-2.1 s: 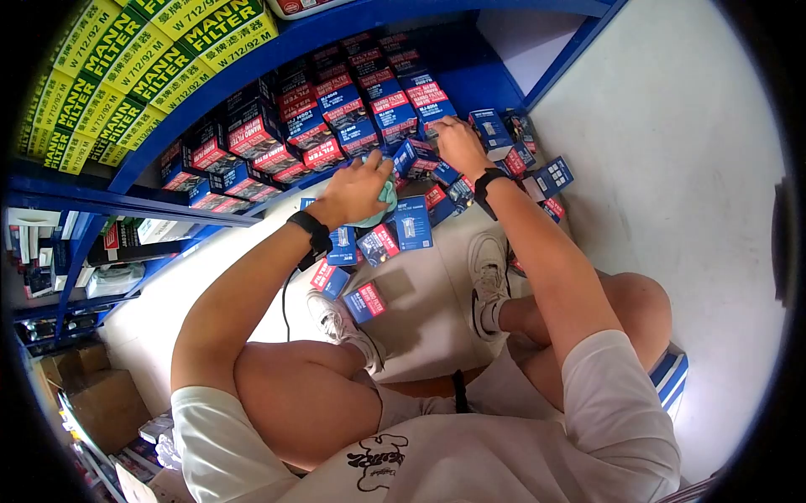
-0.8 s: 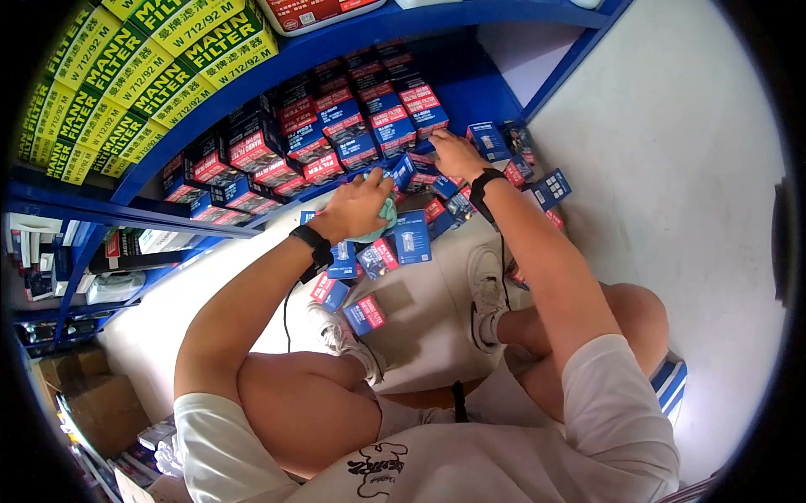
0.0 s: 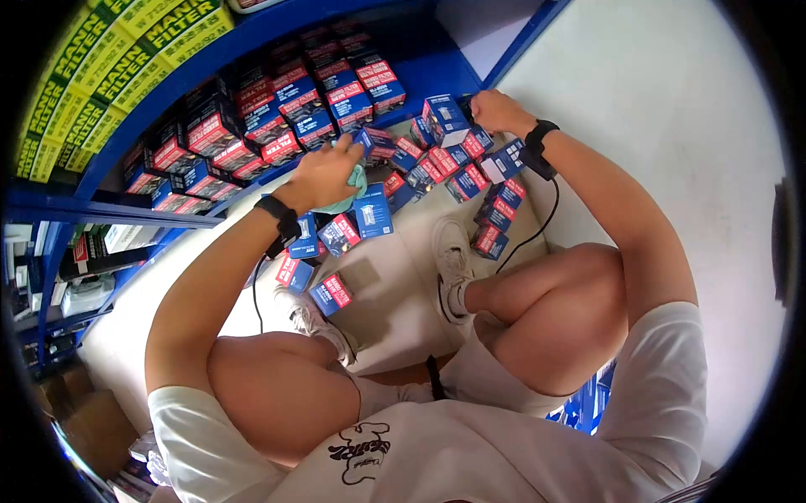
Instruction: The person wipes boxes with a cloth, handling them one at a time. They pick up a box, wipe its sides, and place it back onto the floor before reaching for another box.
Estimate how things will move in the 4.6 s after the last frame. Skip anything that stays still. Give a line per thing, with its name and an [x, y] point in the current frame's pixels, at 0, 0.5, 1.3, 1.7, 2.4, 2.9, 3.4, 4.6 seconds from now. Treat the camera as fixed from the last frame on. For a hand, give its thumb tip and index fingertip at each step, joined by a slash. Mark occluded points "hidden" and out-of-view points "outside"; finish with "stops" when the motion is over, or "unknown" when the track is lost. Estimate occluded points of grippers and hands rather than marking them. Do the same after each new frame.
blue and red filter box: [504, 161] [504, 165] [482, 145] [486, 123] [495, 110] stops
right hand: [479, 111]/[476, 111] [486, 161]/[501, 133] [475, 137]/[478, 106] [480, 145]/[483, 143] [477, 162]/[480, 156] [458, 187]/[472, 169] [461, 180]/[471, 167] [460, 134]/[480, 124]

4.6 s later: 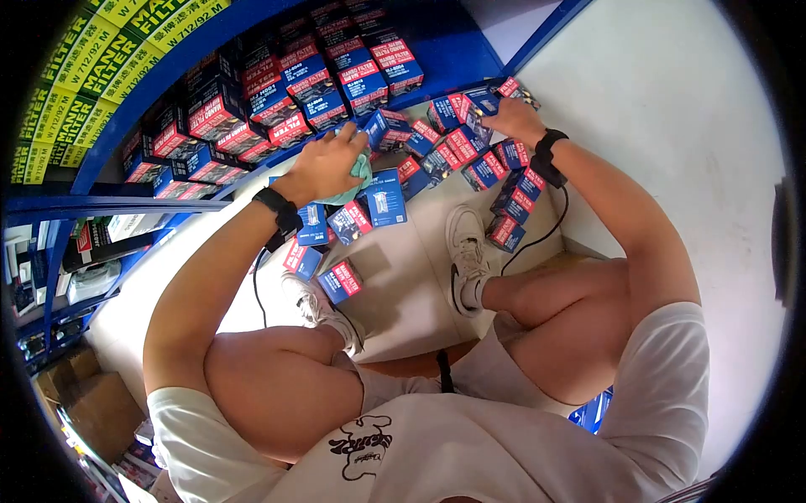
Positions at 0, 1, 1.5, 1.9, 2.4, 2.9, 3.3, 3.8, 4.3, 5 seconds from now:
green cloth: [358, 176] [367, 170] [373, 166] [368, 167] [353, 171] [347, 178] [353, 169] [361, 158] [368, 144] [349, 138]
blue and red filter box: [484, 171] [484, 171] [479, 169] [479, 186] [433, 156] [419, 146] [363, 142] [373, 139] [385, 117] [371, 126]
blue and red filter box: [481, 109] [502, 107] stops
left hand: [356, 174]/[359, 137] [366, 171]/[373, 132] [370, 167]/[379, 130] [366, 168]/[372, 130] [350, 169]/[353, 129] [343, 179]/[349, 135] [350, 168]/[348, 127] [361, 155]/[355, 118] [366, 142]/[364, 104] [349, 136]/[344, 100]
right hand: [481, 120]/[502, 111] [491, 148]/[494, 145] [481, 174]/[489, 162] [487, 193]/[487, 175] [455, 164]/[443, 131] [442, 155]/[423, 122] [380, 163]/[357, 111] [390, 162]/[364, 108] [390, 151]/[373, 99] [382, 155]/[360, 103]

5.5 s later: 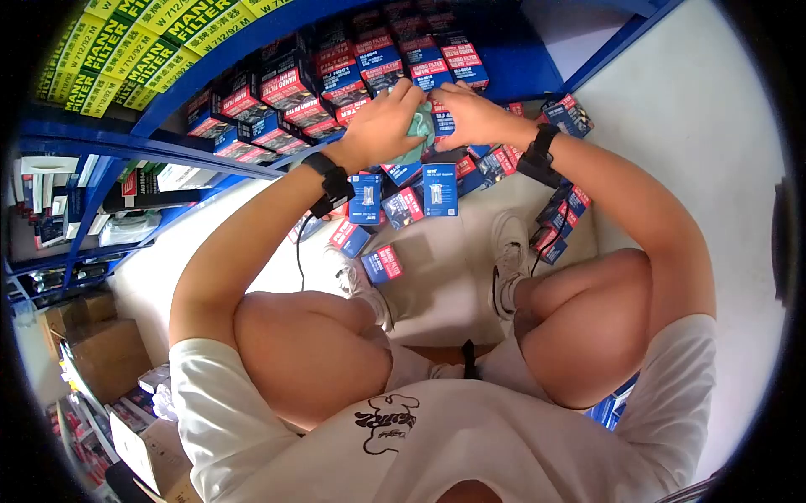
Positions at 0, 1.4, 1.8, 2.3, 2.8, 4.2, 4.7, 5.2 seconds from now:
green cloth: [419, 131] [418, 141] [422, 133] [400, 134] [424, 126] [423, 113] [420, 106] [422, 113]
blue and red filter box: [442, 122] [441, 114] [444, 107] [436, 95] [450, 99] [447, 96] stops
left hand: [417, 133]/[421, 97] [419, 136]/[413, 99] [419, 130]/[413, 96] [404, 122]/[397, 90] [424, 122]/[419, 87] [422, 111]/[417, 77] stops
right hand: [440, 146]/[429, 96] [443, 143]/[425, 93] [446, 136]/[430, 87] [448, 116]/[433, 64] [454, 129]/[434, 79] [445, 123]/[428, 72] [442, 124]/[427, 69] [445, 115]/[429, 63]

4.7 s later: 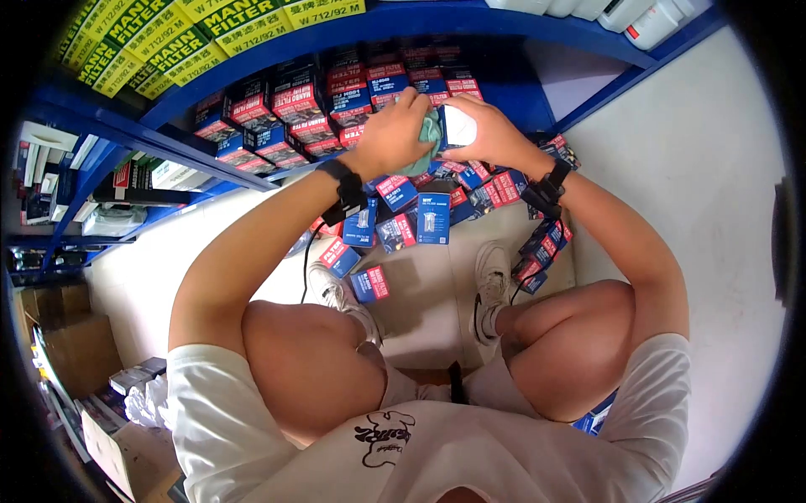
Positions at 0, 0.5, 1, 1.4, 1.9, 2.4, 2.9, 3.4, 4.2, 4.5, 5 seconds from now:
green cloth: [428, 138] [429, 145] [404, 148] [406, 142] [407, 152] [411, 153] [417, 148] [419, 157] [399, 159] [406, 159] [432, 155]
blue and red filter box: [457, 128] [457, 127] [446, 124] [444, 130] [446, 113] [441, 140] [444, 142] [447, 139] [439, 135] [442, 137] [453, 133]
left hand: [426, 141]/[427, 107] [428, 145]/[430, 112] [406, 144]/[408, 112] [411, 136]/[409, 104] [408, 142]/[403, 113] [415, 144]/[407, 114] [420, 144]/[413, 112] [419, 156]/[412, 123] [401, 146]/[394, 118] [412, 150]/[409, 119] [430, 158]/[432, 121]
right hand: [449, 157]/[440, 103] [451, 149]/[443, 99] [456, 148]/[450, 99] [447, 154]/[438, 110] [437, 129]/[458, 100] [446, 165]/[438, 111] [450, 167]/[432, 114] [450, 163]/[431, 112] [458, 156]/[444, 106] stops

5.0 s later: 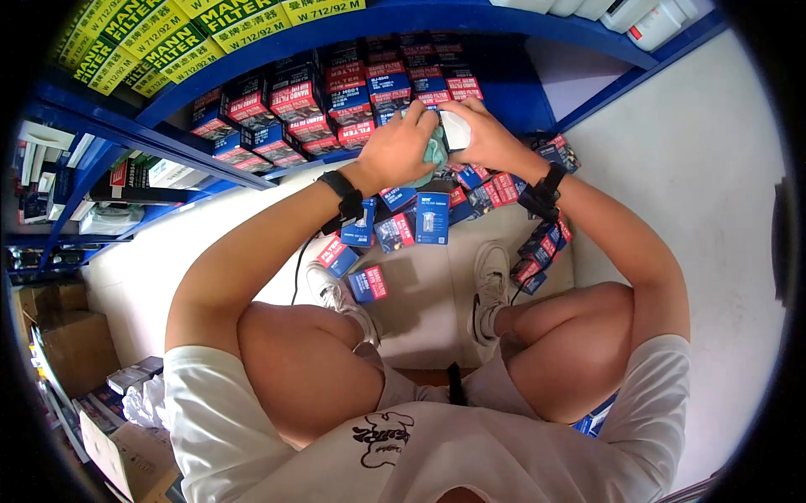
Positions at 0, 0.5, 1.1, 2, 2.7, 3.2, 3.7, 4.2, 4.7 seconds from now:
green cloth: [432, 155] [434, 148] [404, 137] [423, 143] [438, 160] [441, 172] [439, 173] stops
blue and red filter box: [453, 132] [456, 131] [445, 129] [468, 145] [519, 122] [517, 115] [512, 107] stops
left hand: [430, 158]/[432, 120] [426, 156]/[440, 120] [400, 144]/[401, 108] [413, 152]/[420, 117] [432, 163]/[440, 128] [434, 178]/[445, 143] [435, 179]/[443, 145] stops
right hand: [452, 157]/[440, 104] [445, 156]/[440, 103] [458, 147]/[456, 98] [470, 164]/[471, 119] [508, 130]/[531, 115] [495, 119]/[523, 110] [488, 111]/[515, 101] [499, 137]/[502, 122] [495, 137]/[495, 116]

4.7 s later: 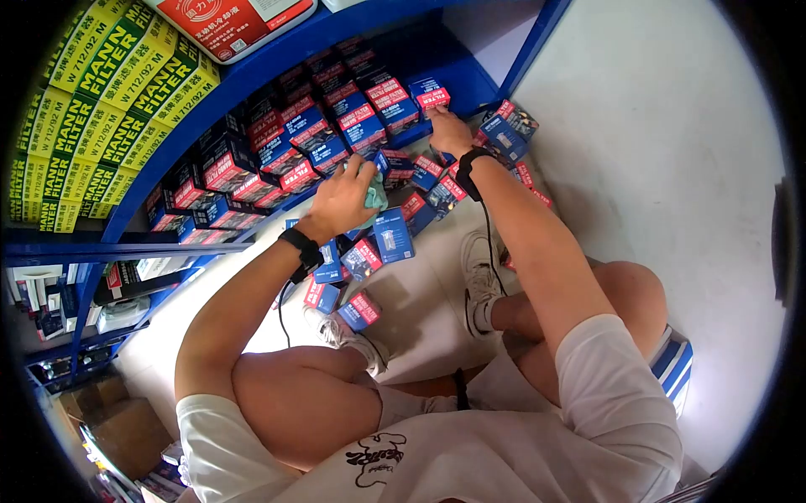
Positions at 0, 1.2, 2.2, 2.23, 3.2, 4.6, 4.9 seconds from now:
blue and red filter box: [453, 185] [453, 185] [453, 185] [453, 185] [458, 177] [401, 166] [364, 185]
left hand: [373, 205]/[372, 169] [372, 197]/[370, 159] [361, 200]/[358, 165] [360, 201]/[358, 166] [362, 204]/[360, 165] [361, 199]/[357, 161] [368, 197]/[365, 156]
right hand: [435, 129]/[429, 107] [459, 146]/[461, 143] [429, 187]/[431, 175] [429, 186]/[431, 174] [431, 199]/[440, 177] [436, 173]/[423, 129] [424, 185]/[398, 132]

